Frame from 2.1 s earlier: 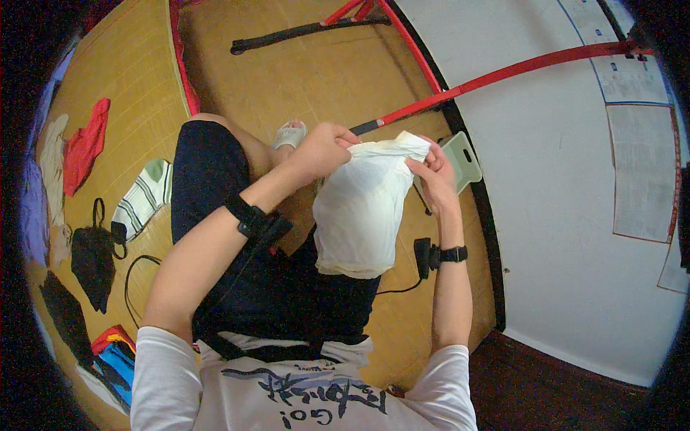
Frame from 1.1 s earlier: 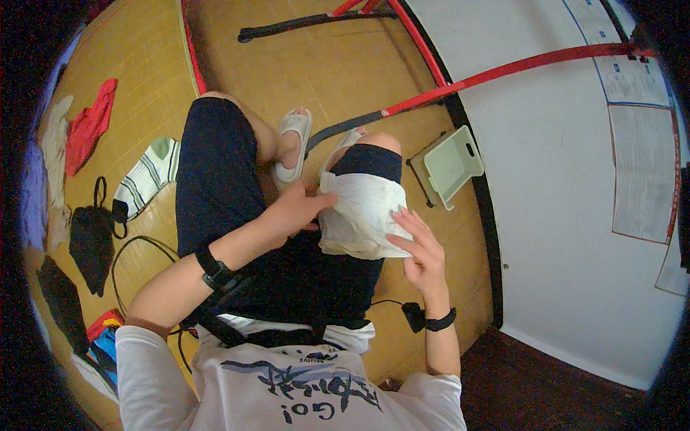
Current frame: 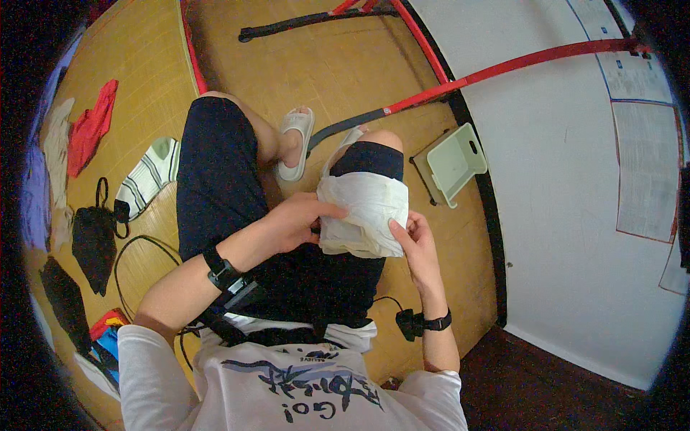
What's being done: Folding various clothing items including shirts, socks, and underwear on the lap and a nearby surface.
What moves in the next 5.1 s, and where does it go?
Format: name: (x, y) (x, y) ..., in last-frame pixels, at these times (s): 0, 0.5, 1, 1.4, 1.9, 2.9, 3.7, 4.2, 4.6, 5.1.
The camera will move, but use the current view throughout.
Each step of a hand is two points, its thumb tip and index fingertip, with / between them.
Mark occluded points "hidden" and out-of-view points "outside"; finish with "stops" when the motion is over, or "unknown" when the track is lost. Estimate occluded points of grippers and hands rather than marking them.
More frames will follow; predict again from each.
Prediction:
white underwear: (364, 215) (364, 216) (358, 216) (364, 213) (336, 200) (62, 324) (118, 64) hidden hidden (61, 310)
left hand: (345, 208)/(347, 205) (341, 204)/(342, 199) (331, 199)/(332, 194) (345, 201)/(346, 204) (300, 201)/(306, 193) (72, 316)/(73, 303) (49, 138)/(69, 115) unknown
right hand: (392, 224)/(398, 211) (395, 225)/(392, 222) (403, 195)/(403, 210) (395, 213)/(399, 213) (370, 195)/(374, 170) (73, 282)/(71, 264) outside unknown

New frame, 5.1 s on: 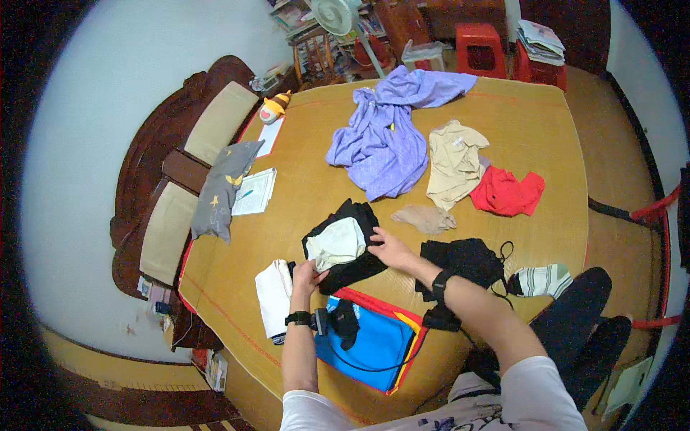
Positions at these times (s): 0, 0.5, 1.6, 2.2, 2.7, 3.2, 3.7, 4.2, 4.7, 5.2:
left hand: (318, 258)/(319, 261) (346, 253)/(341, 248) unknown
right hand: (369, 249)/(376, 226) (467, 287)/(475, 278) unknown

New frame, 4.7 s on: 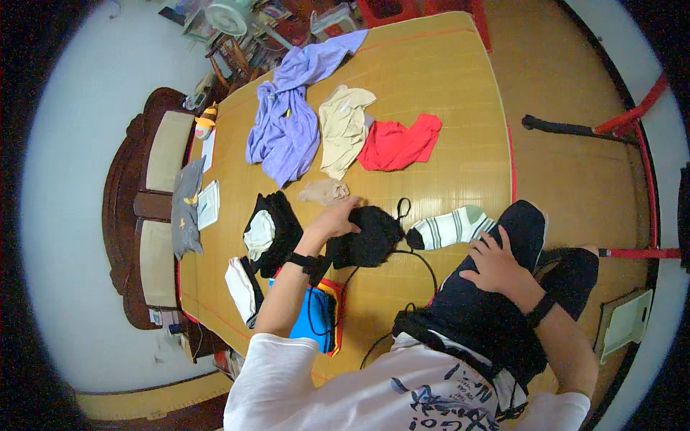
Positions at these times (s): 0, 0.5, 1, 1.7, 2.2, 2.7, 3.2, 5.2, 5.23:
black camisole with straps: (369, 236) (357, 242) (368, 251) stops
beige sheer sock: (326, 191) (326, 191) (334, 189) (448, 229) (529, 263) (488, 251) (490, 252) (502, 265) (501, 264)
beige sheer sock: hidden hidden hidden (471, 238) (591, 284) (534, 286) (515, 258) (552, 286) (551, 286)
left hand: (359, 226)/(360, 199) (345, 243)/(347, 228) (334, 199)/(329, 194) (427, 231)/(429, 221) (521, 250)/(529, 235) (489, 217)/(490, 209) (481, 220)/(483, 204) (461, 243)/(463, 230) (459, 243)/(462, 229)
right hand: (463, 275)/(472, 249) (464, 276)/(471, 248) (465, 275)/(471, 247) (468, 249)/(471, 218) (614, 266)/(604, 256) (549, 262)/(542, 261) (518, 247)/(531, 227) (544, 287)/(556, 269) (544, 287)/(555, 269)

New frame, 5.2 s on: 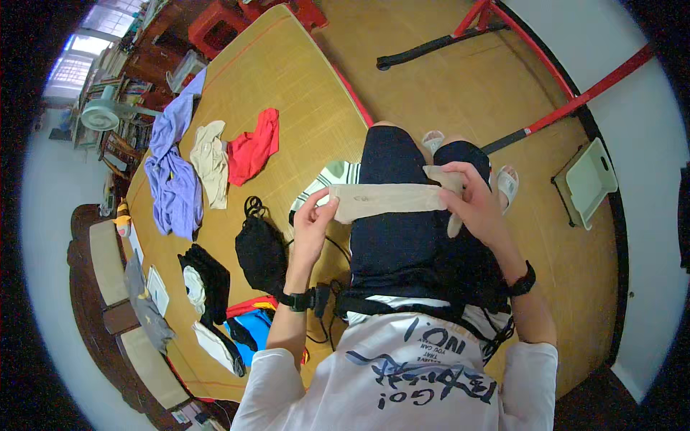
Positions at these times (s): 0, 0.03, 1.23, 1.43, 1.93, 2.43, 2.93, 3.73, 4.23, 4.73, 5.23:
beige sheer sock: (386, 198) (386, 198) (396, 214) (395, 217) (395, 221) (394, 222) (389, 218) (379, 211) (379, 211) (389, 223) (392, 223)
beige sheer sock: (452, 189) (451, 189) (451, 199) (452, 200) (450, 201) (451, 195) (409, 241) (396, 228) (390, 227) stops
left hand: (336, 202)/(335, 189) (335, 202)/(334, 190) (355, 223)/(352, 207) (355, 230)/(351, 210) (355, 229)/(351, 216) (355, 228)/(346, 214) (386, 223)/(390, 205) (346, 231)/(344, 227) (331, 229)/(334, 230) (345, 225)/(337, 216) (352, 226)/(348, 224)
right hand: (443, 194)/(445, 170) (443, 194)/(445, 171) (442, 213)/(442, 187) (445, 215)/(445, 189) (441, 218)/(442, 191) (444, 205)/(447, 184) (417, 250)/(396, 215) (418, 236)/(423, 220) (420, 231)/(424, 216) (429, 217)/(432, 223) (433, 214)/(438, 220)

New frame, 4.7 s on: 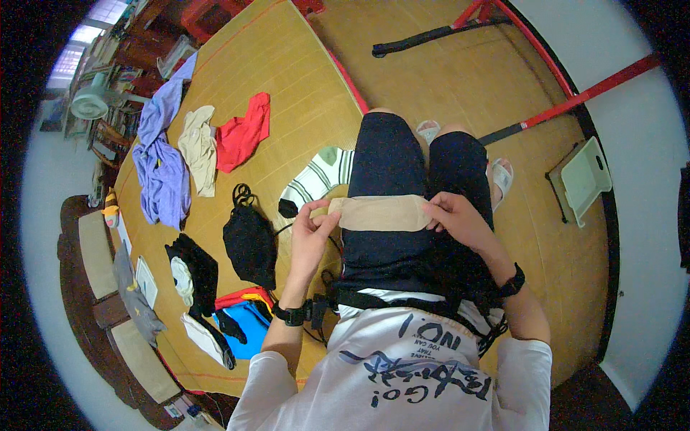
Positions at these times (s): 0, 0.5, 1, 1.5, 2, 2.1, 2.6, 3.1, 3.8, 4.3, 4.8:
beige sheer sock: (383, 213) (386, 213) (385, 214) (392, 204) (401, 202) (404, 205) (412, 261) (431, 253) (410, 225) (410, 214) (416, 228)
beige sheer sock: (383, 213) (386, 213) (385, 214) (391, 204) (400, 202) (404, 205) (411, 261) (430, 253) (408, 225) (409, 214) (415, 228)
left hand: (336, 214)/(328, 204) (344, 216)/(339, 213) (345, 209)/(342, 209) (355, 212)/(356, 208) (359, 206)/(371, 201) (357, 205)/(369, 198) (389, 249)/(398, 234) (410, 258)/(405, 243) (411, 231)/(404, 216) (409, 228)/(395, 176) (404, 251)/(412, 217)
right hand: (425, 208)/(427, 215) (427, 205)/(433, 211) (420, 210)/(432, 202) (420, 202)/(424, 191) (437, 194)/(432, 183) (440, 192)/(433, 178) (441, 223)/(418, 211) (428, 233)/(423, 212) (411, 218)/(421, 204) (415, 229)/(417, 215) (425, 234)/(426, 219)

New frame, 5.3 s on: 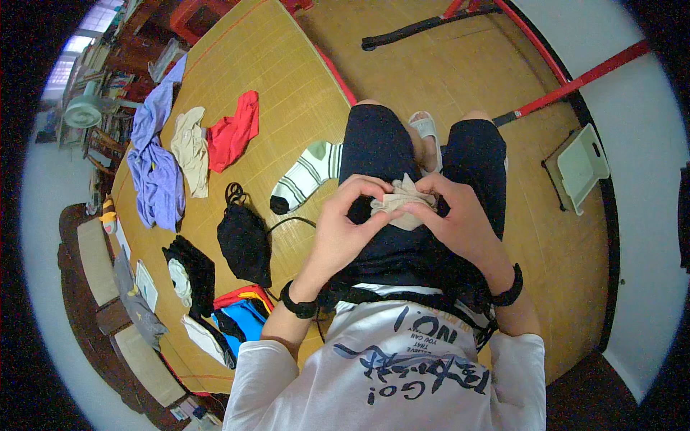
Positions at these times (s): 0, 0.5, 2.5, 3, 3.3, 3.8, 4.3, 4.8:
beige sheer sock: (403, 203) (398, 190) (383, 178) (386, 169) (393, 173) (387, 176) (409, 212) (424, 235)
beige sheer sock: (403, 203) (398, 190) (383, 178) (386, 169) (393, 173) (387, 176) (409, 212) (424, 235)
left hand: (396, 216)/(388, 197) (378, 212)/(380, 204) (381, 202)/(392, 178) (383, 198)/(390, 174) (390, 205)/(397, 180) (373, 187)/(378, 160) (390, 218)/(402, 194) (409, 247)/(431, 248)
right hand: (408, 208)/(417, 193) (399, 227)/(413, 172) (399, 210)/(398, 197) (404, 205)/(404, 196) (414, 204)/(416, 193) (425, 200)/(425, 197) (437, 210)/(446, 183) (402, 205)/(394, 208)

